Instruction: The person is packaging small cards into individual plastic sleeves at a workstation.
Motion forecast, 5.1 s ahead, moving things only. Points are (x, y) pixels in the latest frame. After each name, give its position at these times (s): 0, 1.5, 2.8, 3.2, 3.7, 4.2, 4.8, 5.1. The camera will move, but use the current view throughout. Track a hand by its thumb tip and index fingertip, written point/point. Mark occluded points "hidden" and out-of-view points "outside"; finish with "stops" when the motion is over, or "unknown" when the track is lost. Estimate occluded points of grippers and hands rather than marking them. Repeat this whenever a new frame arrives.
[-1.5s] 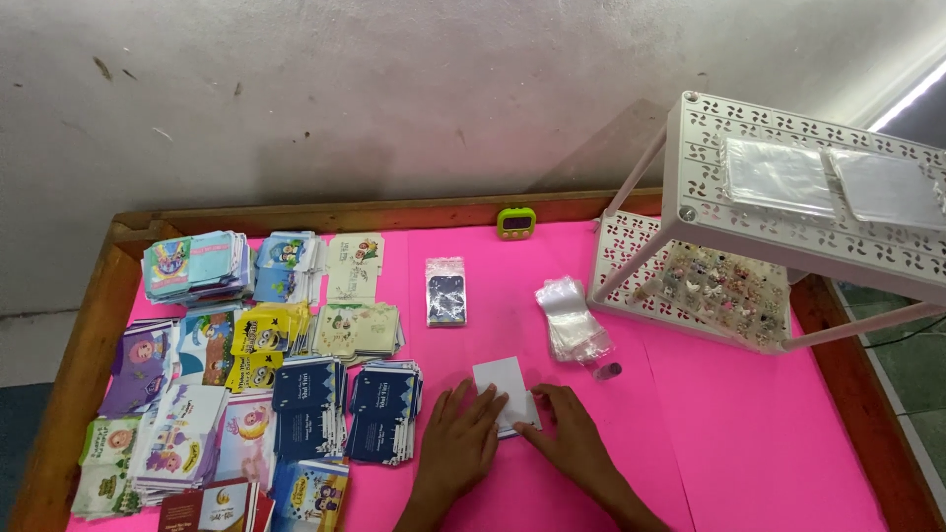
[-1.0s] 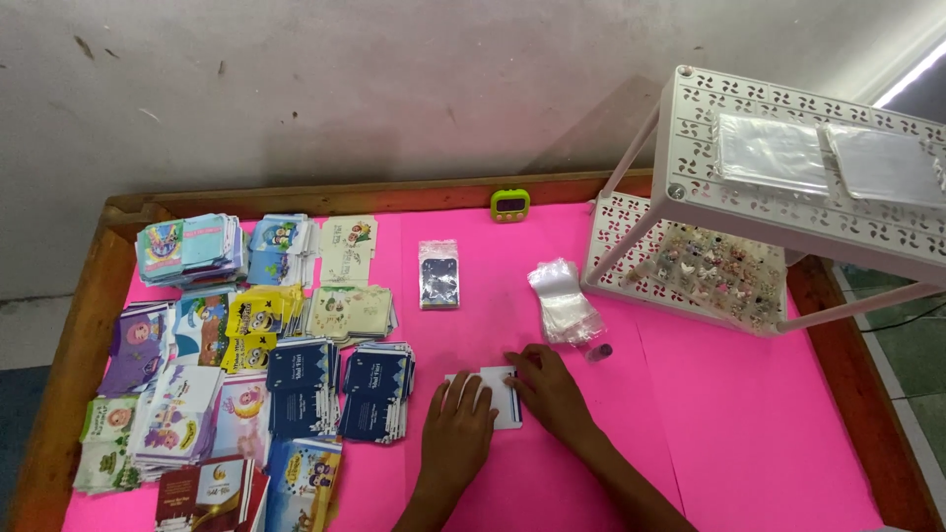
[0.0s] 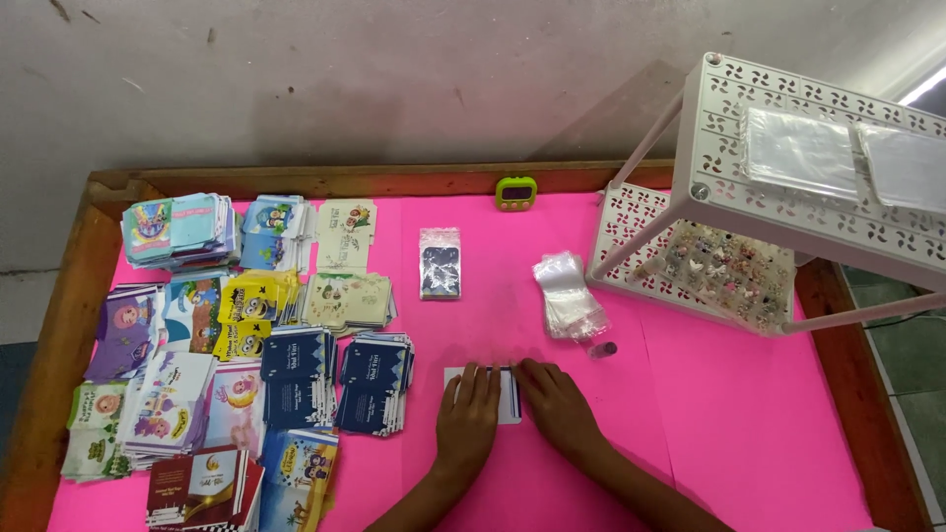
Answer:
navy blue card envelope with white inside: (491, 395) (489, 393) (489, 394) (475, 367) (525, 343) stops
left hand: (487, 394)/(496, 368) (485, 400)/(492, 369) (498, 393)/(492, 373) (506, 392)/(503, 377) (500, 373)/(495, 366) (493, 368)/(492, 370) stops
right hand: (527, 393)/(515, 367) (518, 364)/(528, 384) (507, 379)/(516, 372) (505, 371)/(504, 372) (504, 369)/(500, 362) (518, 356)/(507, 378) (503, 372)/(498, 367) (507, 371)/(505, 371)

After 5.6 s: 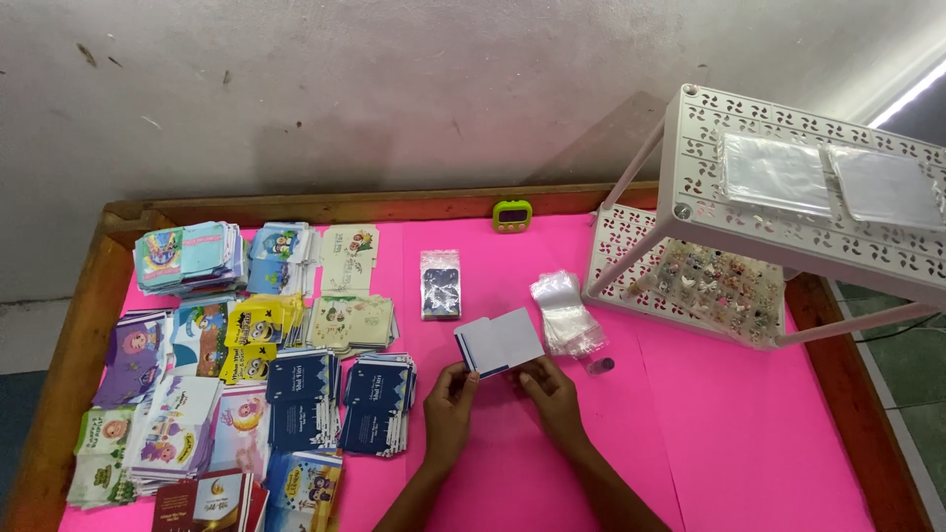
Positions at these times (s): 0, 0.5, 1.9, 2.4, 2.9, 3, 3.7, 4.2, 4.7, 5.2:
navy blue card envelope with white inside: (500, 343) (513, 352) (496, 360) (509, 373) (504, 410) (502, 412) (485, 399) (504, 381) (496, 422) (496, 419)
left hand: (475, 376)/(474, 367) (493, 383)/(485, 364) (484, 379)/(483, 371) (498, 391)/(496, 388) (493, 388)/(490, 374) (490, 386)/(491, 384) (469, 377)/(468, 377) (525, 420)/(522, 406) (496, 391)/(492, 382) (490, 391)/(487, 392)
right hand: (523, 377)/(516, 362) (521, 372)/(530, 350) (518, 373)/(524, 348) (528, 369)/(520, 365) (504, 392)/(499, 385) (502, 394)/(496, 388) (513, 391)/(512, 393) (516, 374)/(509, 373) (499, 395)/(486, 390) (495, 399)/(490, 397)

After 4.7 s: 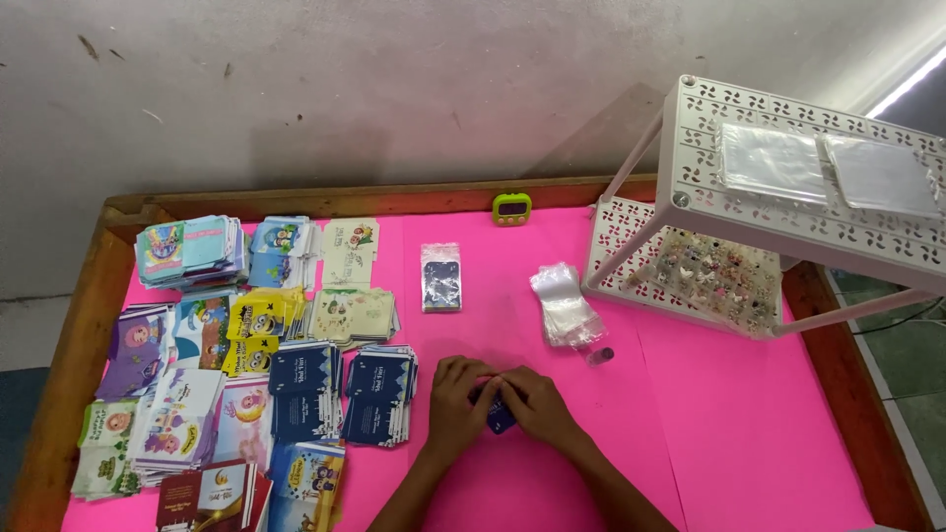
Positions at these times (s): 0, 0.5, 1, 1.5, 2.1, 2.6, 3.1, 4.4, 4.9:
navy blue card envelope with white inside: (498, 409) (498, 407) (504, 406) (504, 407) (504, 404) (503, 401) (477, 377) (488, 353) (504, 372)
left hand: (498, 379)/(494, 370) (493, 379)/(489, 380) (497, 383)/(502, 376) (496, 381)/(502, 376) (498, 379)/(496, 365) (493, 377)/(492, 377) (454, 357)/(457, 358) (463, 360)/(462, 353) (491, 376)/(489, 369)
right hand: (501, 384)/(488, 379) (498, 387)/(493, 386) (500, 384)/(497, 396) (502, 383)/(500, 398) (498, 380)/(499, 388) (499, 383)/(494, 388) (532, 388)/(529, 395) (534, 372)/(542, 348) (532, 339)/(561, 316)

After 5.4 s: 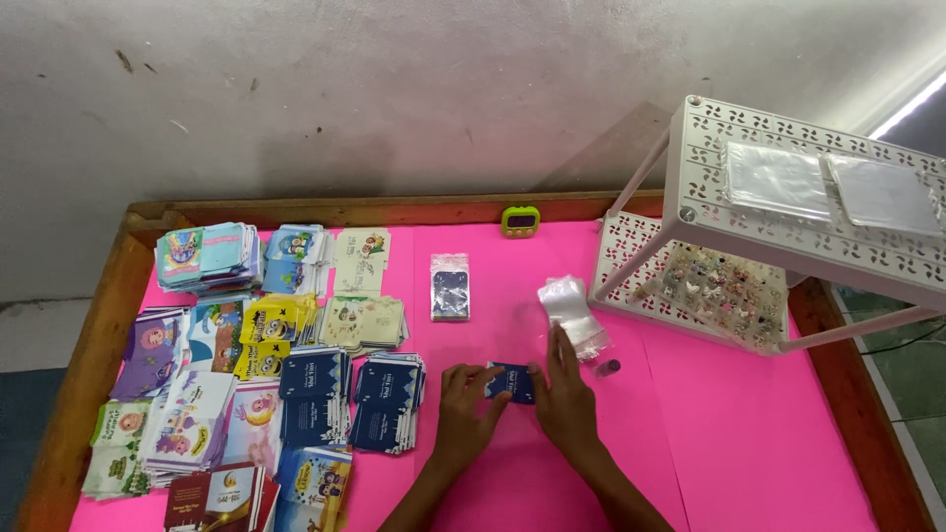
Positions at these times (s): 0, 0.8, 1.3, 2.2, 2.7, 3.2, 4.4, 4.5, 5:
navy blue card envelope with white inside: (510, 383) (509, 387) (531, 366) (506, 381) (488, 374) (493, 370) stops
clear plastic sleeve: (565, 315) (452, 362) (450, 366) (468, 368) (476, 370) (484, 366) (488, 365) (488, 365) (494, 370)
left hand: (509, 392)/(499, 368) (464, 367)/(463, 350) (469, 365)/(469, 352) (482, 377)/(485, 355) (495, 384)/(493, 374) (479, 375)/(479, 363) (495, 384)/(489, 376) (495, 384)/(488, 383) (467, 371)/(468, 355)
right hand: (533, 368)/(554, 327) (509, 399)/(520, 368) (542, 374)/(551, 356) (515, 384)/(523, 357) (515, 385)/(525, 365) (520, 383)/(532, 363) stops

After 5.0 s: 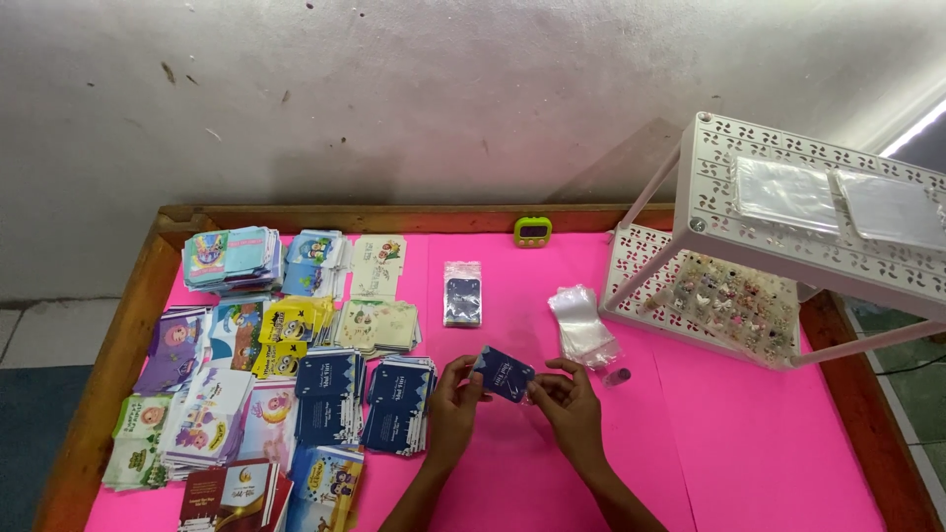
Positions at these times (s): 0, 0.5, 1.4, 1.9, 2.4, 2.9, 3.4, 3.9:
navy blue card envelope with white inside: (504, 374) (504, 377) (507, 370) (504, 376) (507, 381) (521, 379) (519, 381) (532, 406)
clear plastic sleeve: (504, 374) (506, 377) (506, 362) (504, 369) (507, 373) (523, 372) (520, 374) (535, 400)
left hand: (478, 374)/(478, 359) (483, 377)/(486, 367) (497, 382)/(497, 369) (488, 378)/(491, 369) (491, 380)/(492, 371) (499, 393)/(498, 385) (504, 391)/(501, 379) (520, 401)/(518, 403)
right hand: (531, 387)/(546, 365) (532, 386)/(548, 363) (525, 382)/(519, 377) (522, 391)/(517, 385) (524, 389)/(521, 394) (537, 377)/(536, 382) (534, 380)/(534, 386) (520, 399)/(520, 392)

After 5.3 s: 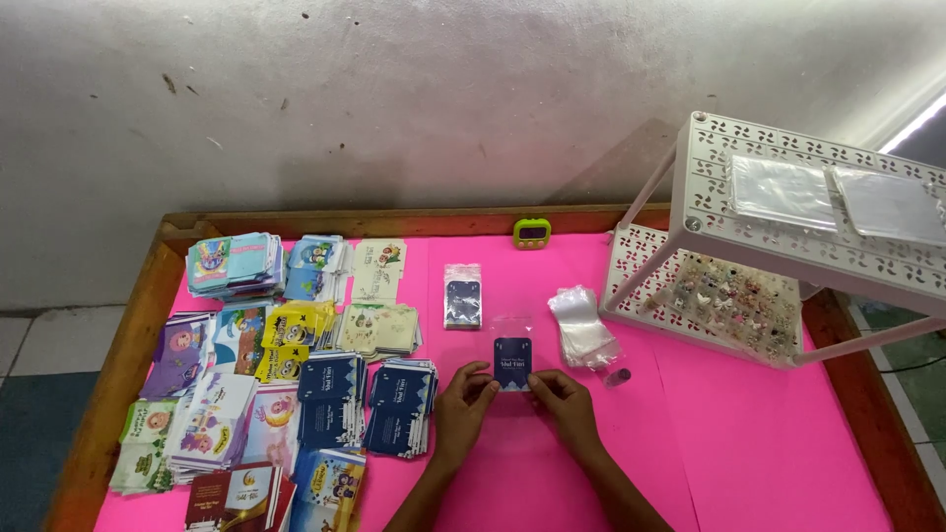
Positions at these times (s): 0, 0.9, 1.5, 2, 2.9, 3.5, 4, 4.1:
navy blue card envelope with white inside: (511, 364) (519, 374) (521, 375) (513, 370) (463, 301) stops
clear plastic sleeve: (511, 355) (519, 365) (521, 367) (514, 361) (463, 295) stops
left hand: (496, 385)/(489, 365) (503, 393)/(500, 380) (503, 394)/(501, 380) (491, 383)/(490, 373) (494, 384)/(497, 381) stops
right hand: (530, 381)/(528, 383) (538, 377)/(538, 379) (542, 376)/(539, 371) (522, 391)/(524, 389) (474, 317)/(486, 317) stops

